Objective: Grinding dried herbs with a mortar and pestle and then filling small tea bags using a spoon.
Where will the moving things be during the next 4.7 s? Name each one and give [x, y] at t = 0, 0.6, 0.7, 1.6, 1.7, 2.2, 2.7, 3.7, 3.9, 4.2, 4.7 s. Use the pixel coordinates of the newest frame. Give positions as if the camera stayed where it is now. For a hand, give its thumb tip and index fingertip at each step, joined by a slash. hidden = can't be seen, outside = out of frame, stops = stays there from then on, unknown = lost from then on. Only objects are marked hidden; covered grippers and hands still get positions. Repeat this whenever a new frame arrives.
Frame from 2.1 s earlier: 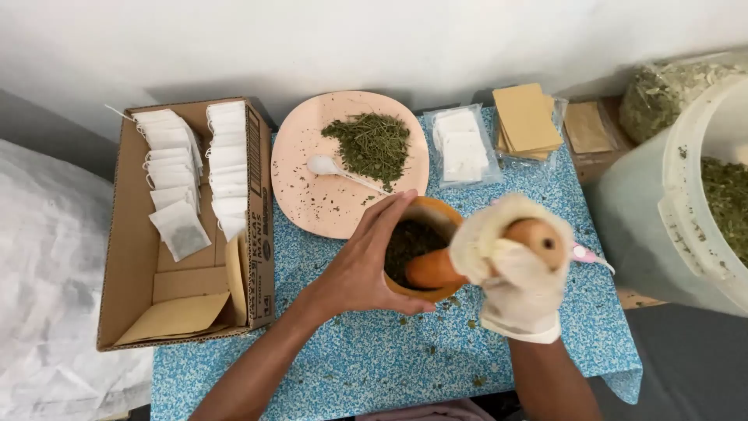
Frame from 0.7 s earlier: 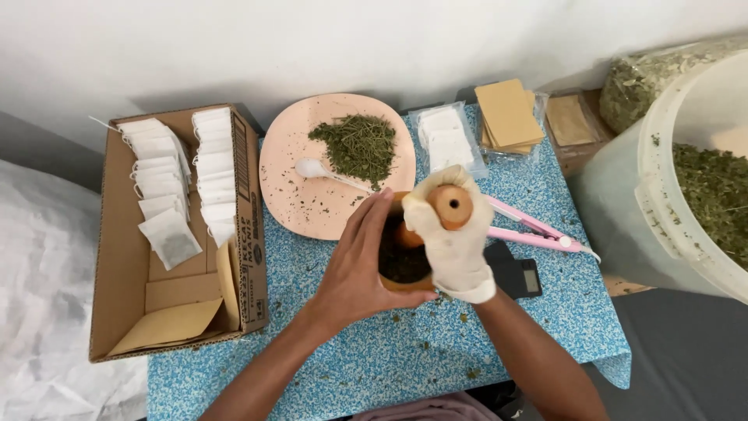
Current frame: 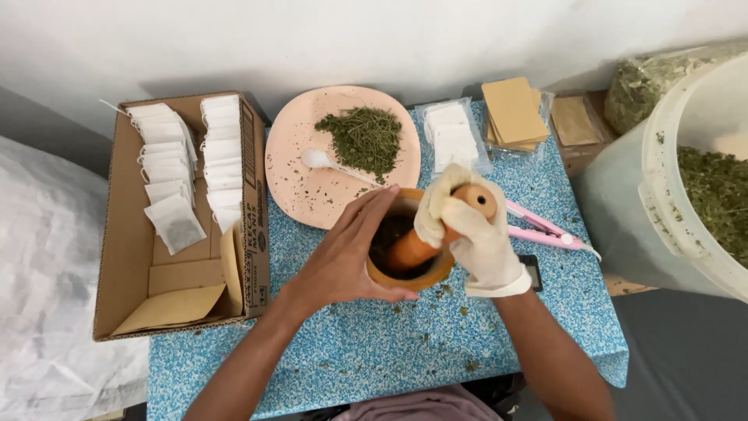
wooden pestle: [439, 227] [423, 214] [429, 212] [432, 227] [429, 220] [415, 214] [435, 210] [444, 217] [452, 224] [428, 231] [440, 232]
right hand: [438, 203]/[435, 218] [381, 200]/[391, 215] [397, 183]/[408, 206] [412, 189]/[411, 215] [443, 164]/[426, 192] [381, 190]/[390, 202] [482, 140]/[454, 171] [470, 191]/[446, 210] [464, 199]/[449, 214] [433, 196]/[418, 216] [422, 209]/[422, 225]

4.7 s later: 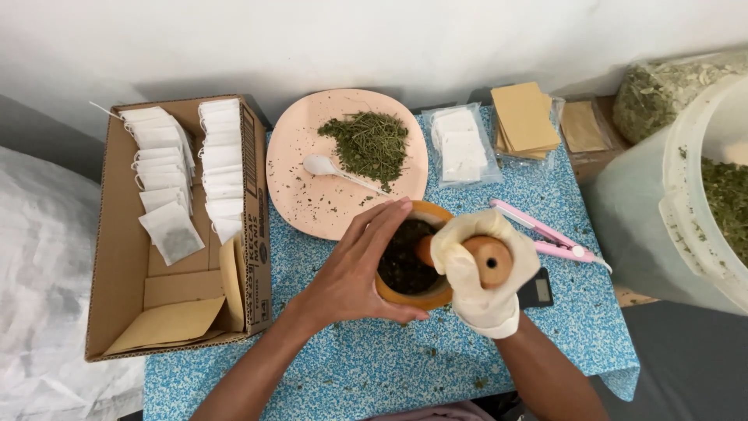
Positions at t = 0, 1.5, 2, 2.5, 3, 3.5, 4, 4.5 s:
wooden pestle: [462, 256] [453, 237] [461, 236] [447, 242] [473, 251] [443, 226] [451, 223] [445, 227]
right hand: [444, 232]/[441, 247] [442, 210]/[440, 221] [442, 196]/[439, 215] [462, 208]/[441, 226] [486, 240]/[471, 235] [472, 175]/[456, 196] [466, 189]/[458, 203] [457, 176]/[448, 203]

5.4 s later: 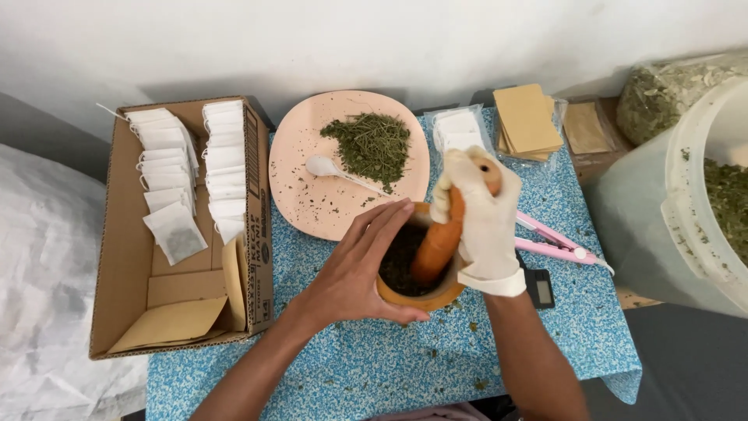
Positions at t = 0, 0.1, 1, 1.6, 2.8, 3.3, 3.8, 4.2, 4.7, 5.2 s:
wooden pestle: [450, 222] [455, 230] [450, 228] [444, 246] [460, 237] [461, 245] [460, 237] [464, 269] [440, 242] [473, 247]
right hand: [450, 155]/[445, 183] [474, 157]/[464, 190] [491, 174]/[467, 202] [424, 224]/[421, 240] [505, 183]/[474, 211] [476, 248]/[455, 244] [441, 232]/[439, 235] [433, 276]/[436, 271] [433, 214]/[431, 226] [462, 238]/[457, 239]

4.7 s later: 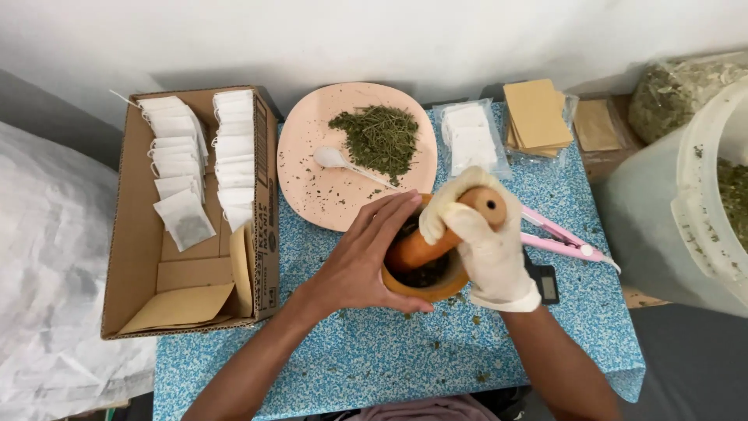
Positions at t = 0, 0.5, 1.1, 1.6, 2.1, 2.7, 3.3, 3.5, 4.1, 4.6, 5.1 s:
wooden pestle: [444, 232] [477, 236] [461, 223] [458, 238] [449, 232] [457, 215] [461, 213] [461, 221] [471, 223] [463, 230] [481, 256]
right hand: [438, 204]/[436, 216] [466, 228]/[462, 229] [431, 206]/[445, 202] [476, 234]/[462, 234] [414, 251]/[416, 246] [436, 174]/[439, 193] [449, 157]/[446, 184] [472, 151]/[463, 182] [459, 182]/[456, 206] [516, 175]/[491, 197] [496, 232]/[480, 242]

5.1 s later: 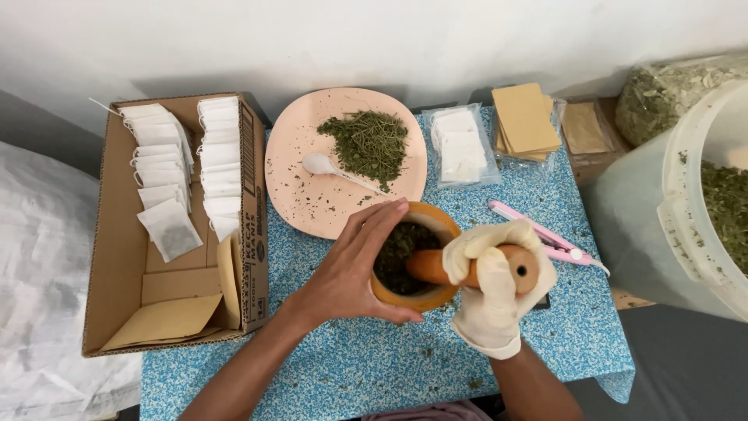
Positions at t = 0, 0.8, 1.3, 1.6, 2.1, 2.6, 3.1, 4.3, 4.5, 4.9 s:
wooden pestle: [470, 268] [447, 264] [430, 245] [448, 234] [444, 230] [436, 238] [440, 233] [447, 216] [447, 217] [458, 237]
right hand: [484, 245]/[468, 254] [426, 252]/[431, 247] [414, 225]/[409, 227] [424, 208]/[428, 222] [425, 183]/[434, 209] [408, 207]/[418, 218] [461, 173]/[449, 200] [456, 163]/[462, 183] [464, 157]/[460, 184] [469, 183]/[470, 205]

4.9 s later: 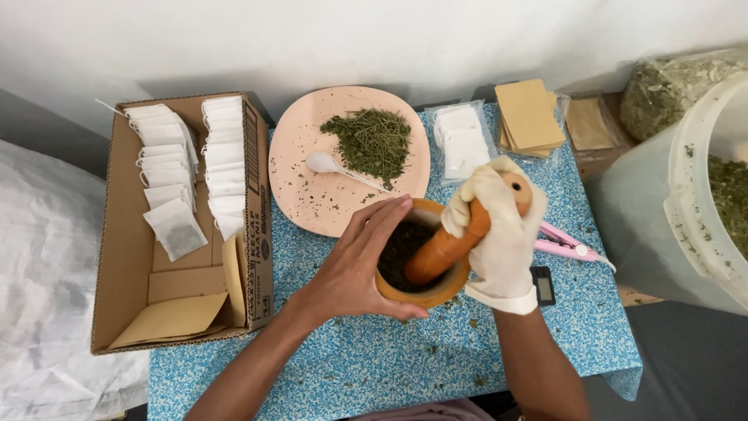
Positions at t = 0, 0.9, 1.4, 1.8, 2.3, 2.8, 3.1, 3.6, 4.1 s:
wooden pestle: [463, 233] [478, 248] [457, 246] [454, 260] [435, 245] [457, 236] [465, 239] [472, 255] [458, 252]
right hand: [474, 179]/[475, 200] [457, 234]/[462, 231] [430, 229]/[433, 238] [427, 267]/[426, 260] [422, 251]/[423, 239] [433, 243]/[435, 225] [428, 248]/[439, 229] [430, 256]/[441, 243] [425, 239]/[433, 234]

